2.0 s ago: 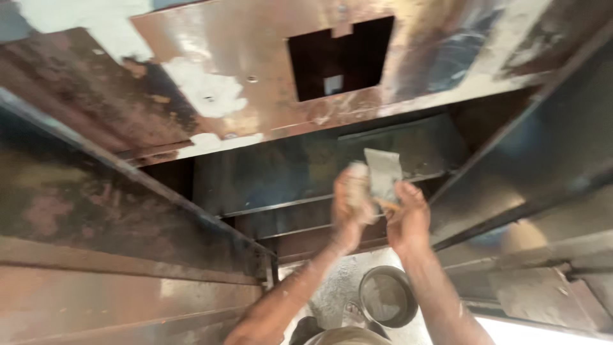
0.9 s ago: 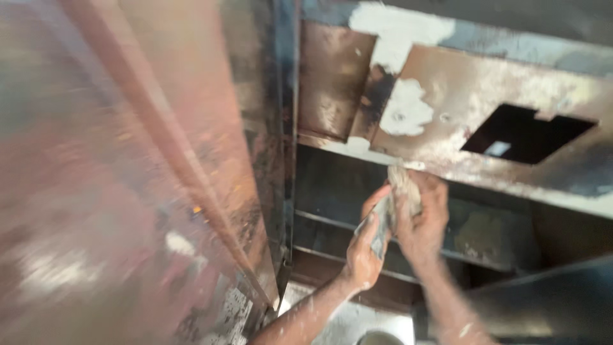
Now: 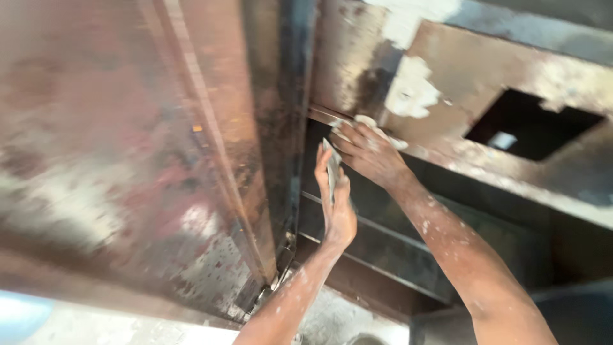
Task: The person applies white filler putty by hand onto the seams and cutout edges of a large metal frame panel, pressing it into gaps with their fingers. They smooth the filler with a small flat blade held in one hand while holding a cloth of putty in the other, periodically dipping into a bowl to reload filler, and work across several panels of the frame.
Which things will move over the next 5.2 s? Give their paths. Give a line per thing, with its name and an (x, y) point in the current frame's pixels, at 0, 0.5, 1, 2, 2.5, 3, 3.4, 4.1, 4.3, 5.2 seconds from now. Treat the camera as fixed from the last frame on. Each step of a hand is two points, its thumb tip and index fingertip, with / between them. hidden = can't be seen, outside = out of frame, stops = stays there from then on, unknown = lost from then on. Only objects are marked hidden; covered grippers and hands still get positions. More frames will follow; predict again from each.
grey sandpaper sheet: (332, 171) (328, 142) (362, 194) hidden hidden hidden hidden hidden hidden hidden
crumpled beige cloth: (367, 129) (378, 44) (404, 196) outside outside outside outside outside outside outside
left hand: (346, 177)/(331, 149) (327, 147)/(315, 128) (352, 195)/(357, 179) outside/(367, 344) outside/(366, 342) unknown
right hand: (354, 162)/(345, 154) (373, 74)/(366, 55) (404, 206)/(407, 195) outside (367, 340)/outside outside outside (390, 343)/outside outside outside

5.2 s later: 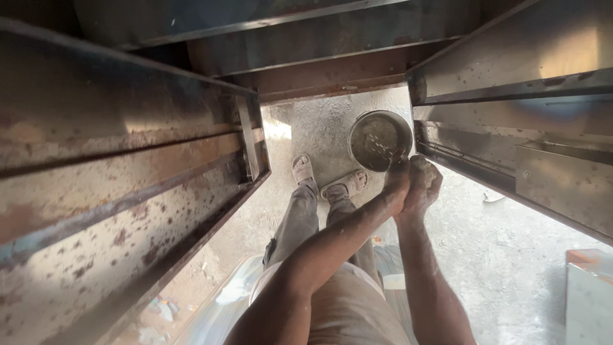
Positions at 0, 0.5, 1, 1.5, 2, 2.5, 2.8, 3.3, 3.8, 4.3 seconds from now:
grey sandpaper sheet: hidden (392, 171) (383, 171) (371, 170) (352, 169) (183, 124) (148, 107) (152, 93) (138, 94) (77, 83)
crumpled beige cloth: (421, 172) (421, 164) (417, 165) (447, 174) (434, 152) outside outside (108, 8) hidden outside
left hand: (406, 159)/(403, 146) (399, 164)/(398, 148) (393, 154)/(415, 156) (434, 165)/(445, 160) (326, 161)/(369, 124) (145, 153)/(148, 60) (116, 141)/(109, 45) (129, 109)/(111, 38) (123, 116)/(90, 30) (102, 119)/outside
right hand: (418, 165)/(425, 159) (411, 157)/(421, 147) (406, 161)/(417, 150) (436, 164)/(441, 162) (462, 158)/(449, 106) outside (524, 110)/(541, 26) (128, 76)/outside unknown

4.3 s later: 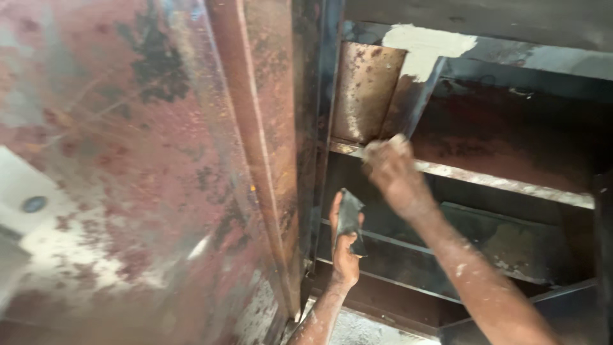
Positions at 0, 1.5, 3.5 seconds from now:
grey sandpaper sheet: (350, 220) (403, 126) (366, 45)
crumpled beige cloth: (385, 149) (570, 104) hidden
left hand: (353, 236)/(340, 193) (421, 124)/(381, 99) (444, 57)/(397, 29)
right hand: (375, 172)/(366, 157) (510, 142)/(538, 116) unknown

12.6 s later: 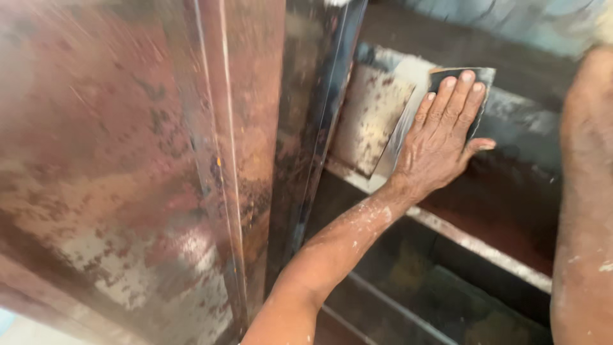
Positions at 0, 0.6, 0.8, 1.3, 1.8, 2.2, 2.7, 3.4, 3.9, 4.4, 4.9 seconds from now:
grey sandpaper sheet: (462, 96) (468, 74) (479, 80) (506, 96) (432, 97) (449, 92) (425, 160) (447, 116) (480, 54) (423, 53) (419, 201)
crumpled beige cloth: (603, 31) outside outside outside outside (532, 79) (514, 226) (493, 242) (495, 223) (491, 236) (413, 249)
left hand: (512, 122)/(489, 56) (497, 110)/(474, 57) (474, 94)/(450, 77) (527, 135)/(522, 69) (439, 161)/(435, 115) (452, 154)/(447, 107) (455, 185)/(452, 132) (482, 154)/(476, 94) (490, 112)/(466, 50) (453, 95)/(421, 47) (391, 194)/(404, 178)
right hand: (600, 49)/(601, 41) outside outside outside (597, 89)/outside (502, 105)/(532, 80) (505, 220)/(538, 219) (475, 237)/(505, 232) (482, 224)/(513, 221) (475, 237)/(505, 231) (431, 237)/(435, 225)

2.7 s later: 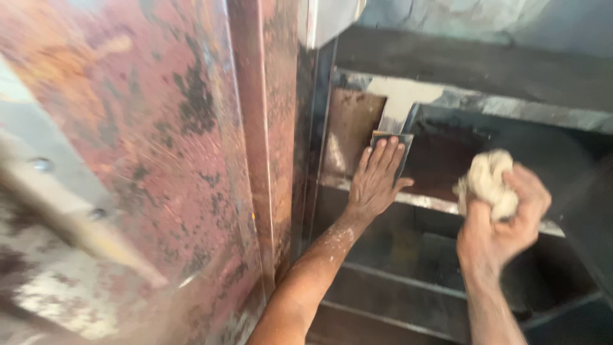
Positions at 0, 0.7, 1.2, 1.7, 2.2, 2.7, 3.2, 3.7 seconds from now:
grey sandpaper sheet: (393, 149) (403, 108) (418, 54) (372, 61) (398, 184) (474, 164) (501, 189) (480, 205)
crumpled beige cloth: (488, 185) (474, 201) (471, 186) (471, 198) (405, 226) (368, 135) (413, 72) (376, 137)
left hand: (423, 162)/(409, 119) (439, 132)/(421, 85) (438, 97)/(407, 52) (405, 90)/(370, 56) (374, 186)/(378, 168) (376, 145)/(350, 129) (409, 100)/(427, 79) (379, 158)/(393, 146)
right hand: (480, 182)/(504, 175) (458, 202)/(481, 191) (461, 190)/(485, 181) (459, 202)/(481, 190) (417, 211)/(416, 201) (433, 188)/(453, 187) (482, 211)/(489, 206) (485, 220)/(501, 206)

